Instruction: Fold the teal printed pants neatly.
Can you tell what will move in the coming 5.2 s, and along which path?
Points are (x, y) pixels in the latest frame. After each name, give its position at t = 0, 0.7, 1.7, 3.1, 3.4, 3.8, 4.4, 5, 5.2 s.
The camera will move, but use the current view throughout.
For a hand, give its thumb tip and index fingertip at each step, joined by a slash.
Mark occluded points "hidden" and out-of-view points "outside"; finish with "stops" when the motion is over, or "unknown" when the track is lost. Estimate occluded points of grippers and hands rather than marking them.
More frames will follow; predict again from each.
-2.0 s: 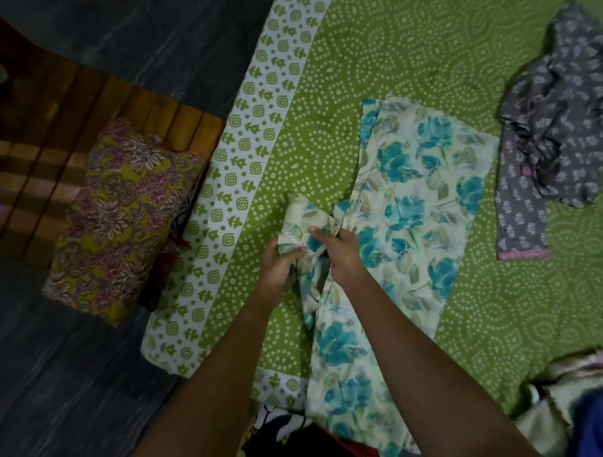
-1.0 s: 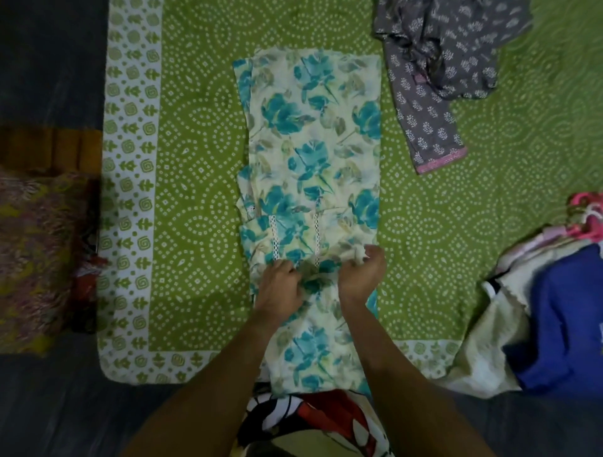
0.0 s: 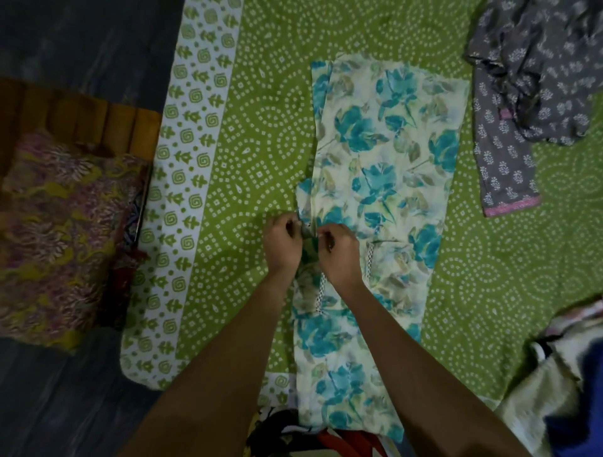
teal floral printed pants: (375, 240) (371, 232) (371, 241) (368, 261) (371, 272) (374, 288) (391, 282) (376, 223) (372, 222)
left hand: (294, 220)/(293, 215) (231, 232)/(233, 230) (352, 275)/(352, 264) (323, 373)/(292, 354) (321, 386)/(315, 371) (311, 407)/(307, 388) (326, 356)/(333, 351) (360, 335)/(363, 281) (331, 355)/(357, 296)
right hand: (326, 235)/(321, 232) (304, 225)/(299, 223) (373, 220)/(350, 226) (381, 380)/(411, 365) (382, 401)/(388, 386) (386, 427)/(387, 403) (437, 370)/(441, 369) (373, 303)/(384, 273) (359, 345)/(374, 291)

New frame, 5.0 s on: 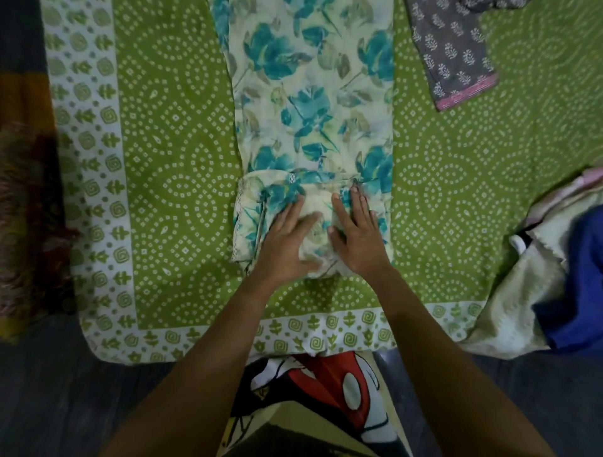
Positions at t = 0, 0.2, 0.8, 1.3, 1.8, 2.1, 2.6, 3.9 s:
teal floral printed pants: (314, 141) (312, 142) (314, 143) (317, 125) (316, 128) (316, 126) (323, 179) (319, 161)
left hand: (323, 265)/(315, 209) (300, 293)/(313, 226) (297, 276)/(312, 262) (287, 167)/(294, 130) (302, 238)/(293, 169) (276, 217)/(297, 171) (271, 218)/(284, 217) (300, 195)/(282, 162)
right hand: (328, 228)/(338, 196) (326, 276)/(330, 217) (359, 277)/(332, 261) (366, 158)/(352, 129) (328, 230)/(334, 173) (360, 215)/(336, 173) (376, 210)/(365, 202) (342, 201)/(352, 173)

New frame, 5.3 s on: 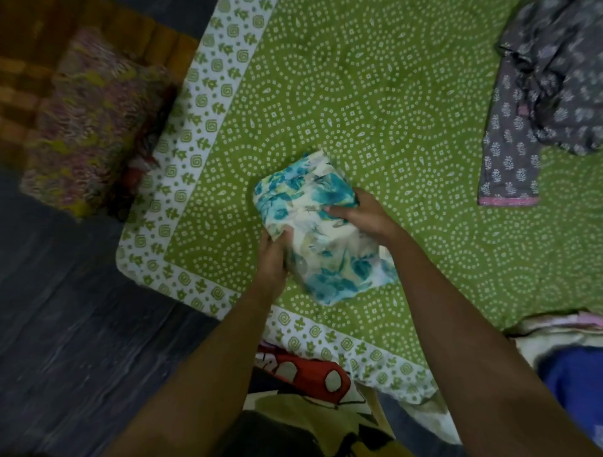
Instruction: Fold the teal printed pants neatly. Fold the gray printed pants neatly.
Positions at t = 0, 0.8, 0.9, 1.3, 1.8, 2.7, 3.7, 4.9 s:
teal floral printed pants: (320, 228) (84, 178) (71, 173) (104, 130) (96, 111) stops
gray printed pants with pink trim: (548, 94) (548, 94) (548, 94) (548, 94) (548, 94) (548, 94) (584, 63) outside
left hand: (293, 226)/(288, 219) outside/(3, 155) outside (24, 161)/(31, 148) (57, 121)/(74, 123) (507, 152)/(494, 159) (500, 168)/(486, 176) (503, 205)/(522, 195)
right hand: (322, 206)/(330, 195) (71, 145)/(73, 140) (55, 135)/(71, 132) (87, 134)/(121, 124) (106, 120)/(133, 124) (574, 185)/(538, 176) (507, 186)/(514, 190) (543, 133)/(543, 118)

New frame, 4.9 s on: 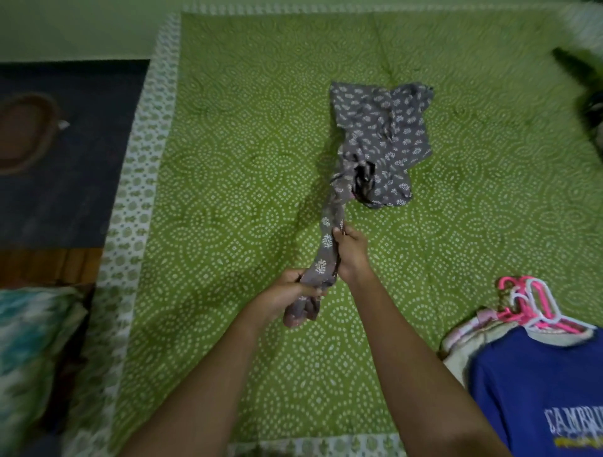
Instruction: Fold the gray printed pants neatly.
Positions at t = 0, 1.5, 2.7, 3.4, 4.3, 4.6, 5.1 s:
gray printed pants with pink trim: (369, 160) (223, 278) (172, 251) (168, 267) (230, 297) (211, 311) (213, 289)
left hand: (322, 292)/(326, 282) (29, 68)/(70, 82) (48, 180)/(152, 238) outside/(39, 129) outside (16, 165)/outside outside
right hand: (332, 230)/(325, 223) (143, 67)/(142, 78) unknown

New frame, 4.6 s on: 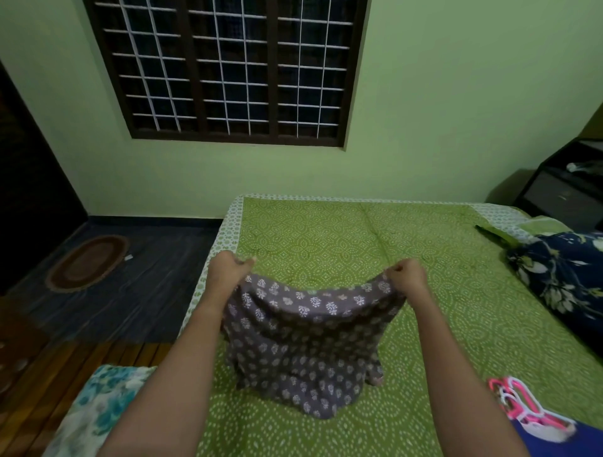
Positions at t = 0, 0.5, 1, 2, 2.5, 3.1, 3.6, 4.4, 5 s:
gray printed pants with pink trim: (306, 341) (303, 333) (291, 335) (306, 325) (309, 333) (300, 344) (305, 331) (348, 300) (323, 291)
left hand: (256, 260)/(242, 266) (231, 259)/(233, 262) (229, 246)/(242, 253) (290, 273)/(318, 237) (300, 250)/(309, 262) (294, 244)/(303, 260) (325, 270)/(328, 253) (329, 284)/(324, 267) (279, 218)/(274, 217)
right hand: (386, 270)/(392, 281) (383, 291)/(382, 279) (321, 329)/(315, 338) (311, 269)/(316, 258) (327, 284)/(335, 252) (311, 271)/(312, 252) (317, 266)/(310, 252) (361, 220)/(361, 214) (385, 219)/(384, 223)

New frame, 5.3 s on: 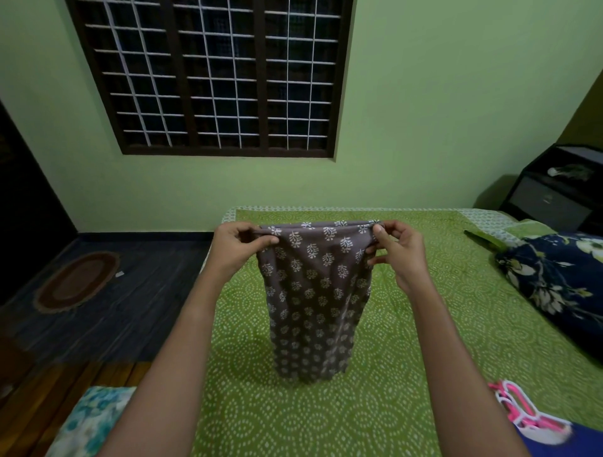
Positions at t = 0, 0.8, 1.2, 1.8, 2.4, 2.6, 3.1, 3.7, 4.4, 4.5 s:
gray printed pants with pink trim: (315, 297) (308, 311) (317, 236) (310, 359) (305, 425) (304, 445) (301, 450) (301, 450) (304, 420) (303, 431)
left hand: (276, 240)/(268, 227) (267, 205)/(265, 207) (278, 204)/(277, 207) (266, 386)/(264, 391) outside outside outside (313, 392)/(315, 399) (319, 391)/(319, 366) (312, 379)/(311, 363)
right hand: (376, 227)/(376, 230) (359, 213)/(357, 215) (368, 210)/(367, 208) (360, 388)/(358, 387) outside outside outside (343, 404)/(338, 399) (335, 349)/(334, 347) (321, 361)/(319, 362)

